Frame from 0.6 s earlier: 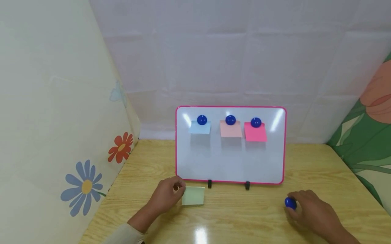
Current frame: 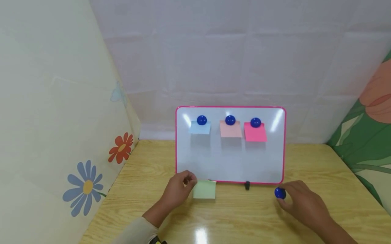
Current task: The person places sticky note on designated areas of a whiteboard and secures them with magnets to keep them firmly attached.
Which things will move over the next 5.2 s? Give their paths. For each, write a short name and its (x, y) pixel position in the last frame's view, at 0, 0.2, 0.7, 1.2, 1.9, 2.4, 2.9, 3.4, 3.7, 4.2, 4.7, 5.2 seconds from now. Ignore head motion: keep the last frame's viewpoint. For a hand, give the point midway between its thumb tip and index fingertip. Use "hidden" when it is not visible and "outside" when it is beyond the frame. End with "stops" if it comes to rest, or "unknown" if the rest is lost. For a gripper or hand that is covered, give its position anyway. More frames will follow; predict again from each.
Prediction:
light green sticky note: (205, 190) (208, 188) (213, 184) (217, 179) (219, 171) (215, 165) (213, 162) (212, 160) stops
round blue magnet: (280, 193) (276, 191) (269, 185) (263, 181) (254, 173) (243, 168) (237, 165) (228, 160) (222, 157) (215, 153) (213, 151) (211, 150)
left hand: (189, 181) (192, 179) (197, 174) (202, 169) (204, 162) (200, 156) (198, 153) stops
right hand: (272, 195) (268, 192) (261, 187) (255, 183) (245, 175) (235, 170) (229, 166) (220, 161) (215, 158) (207, 153) (205, 152) (203, 151)

